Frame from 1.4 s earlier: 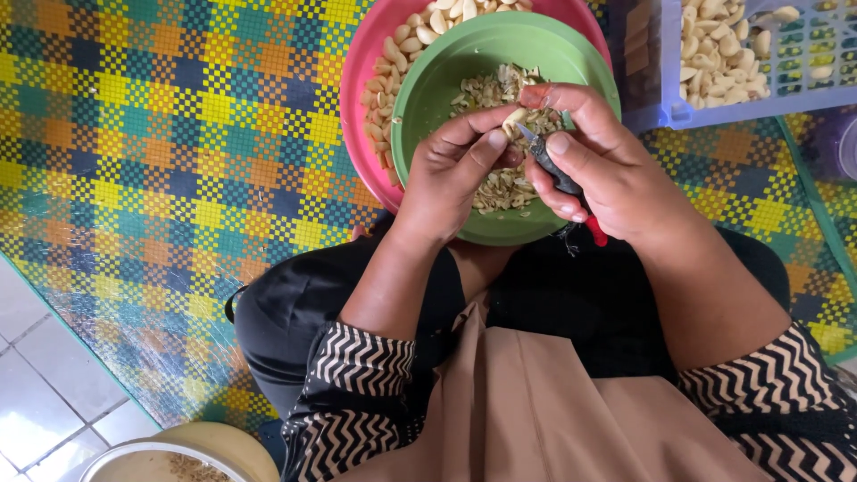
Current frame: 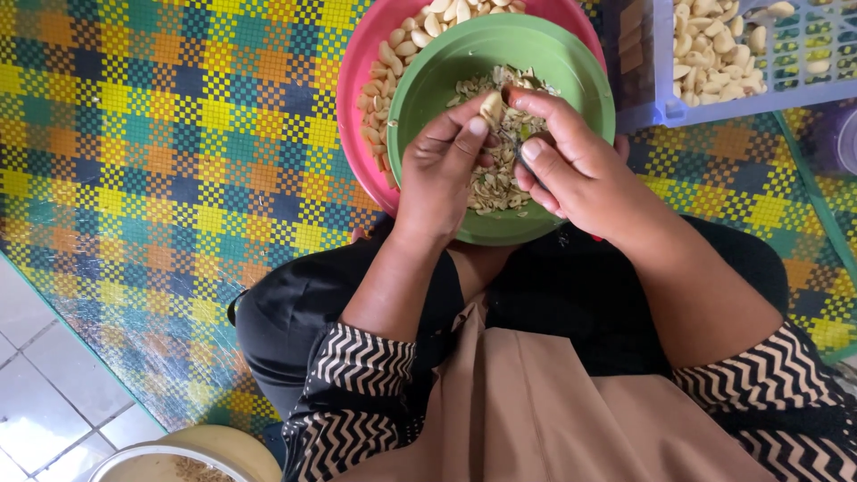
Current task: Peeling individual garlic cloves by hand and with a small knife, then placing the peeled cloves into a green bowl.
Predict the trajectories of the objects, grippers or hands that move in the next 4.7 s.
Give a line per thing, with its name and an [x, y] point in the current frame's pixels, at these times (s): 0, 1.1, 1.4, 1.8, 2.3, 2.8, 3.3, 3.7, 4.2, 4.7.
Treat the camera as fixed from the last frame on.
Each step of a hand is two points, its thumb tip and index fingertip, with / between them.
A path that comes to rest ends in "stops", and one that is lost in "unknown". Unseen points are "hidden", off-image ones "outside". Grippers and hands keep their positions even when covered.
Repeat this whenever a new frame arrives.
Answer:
small knife with black and red handle: [528, 161] [515, 142] [503, 130] [521, 130] [544, 129] [528, 153] [538, 165] [549, 122] [545, 114] [603, 75]
plump pale garlic clove: [491, 106] [498, 113] [490, 108] [484, 103] [492, 106] [496, 113] [488, 119] [452, 99] hidden hidden
left hand: [482, 125]/[490, 97] [488, 132]/[494, 105] [486, 127]/[488, 101] [480, 126]/[483, 98] [490, 129]/[480, 87] [497, 135]/[495, 96] [491, 134]/[488, 100] [459, 121]/[449, 77] [382, 115]/[365, 79] [495, 171]/[508, 170]
right hand: [529, 149]/[505, 101] [523, 145]/[509, 94] [520, 153]/[504, 95] [528, 132]/[504, 95] [537, 132]/[520, 108] [533, 143]/[504, 113] [533, 131]/[502, 113] [546, 133]/[541, 126] [558, 121]/[550, 115] [615, 82]/[604, 68]

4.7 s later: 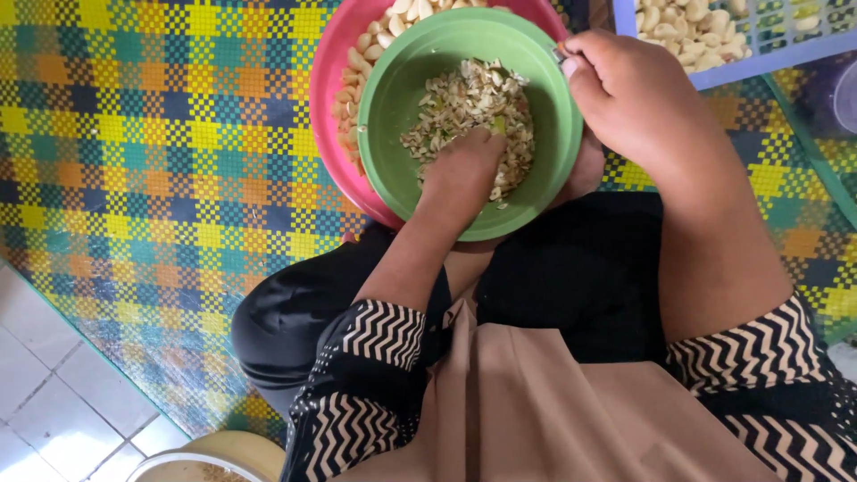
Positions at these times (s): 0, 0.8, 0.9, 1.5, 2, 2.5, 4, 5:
small knife with black and red handle: [560, 58] [520, 86] [513, 90] [492, 111] [481, 118] [484, 120] [482, 122] [509, 93]
left hand: [476, 163]/[488, 161] [463, 112]/[463, 94] [460, 109]/[460, 93] [458, 108]/[455, 85] [468, 115]/[463, 77] [466, 116]/[467, 81] [464, 117]/[464, 82] [439, 106]/[455, 80]
right hand: [570, 63]/[561, 50] [535, 85]/[514, 71] [525, 94]/[506, 62] [500, 119]/[482, 76] [494, 127]/[476, 85] [495, 128]/[477, 83] [495, 131]/[475, 82] [515, 100]/[505, 65]

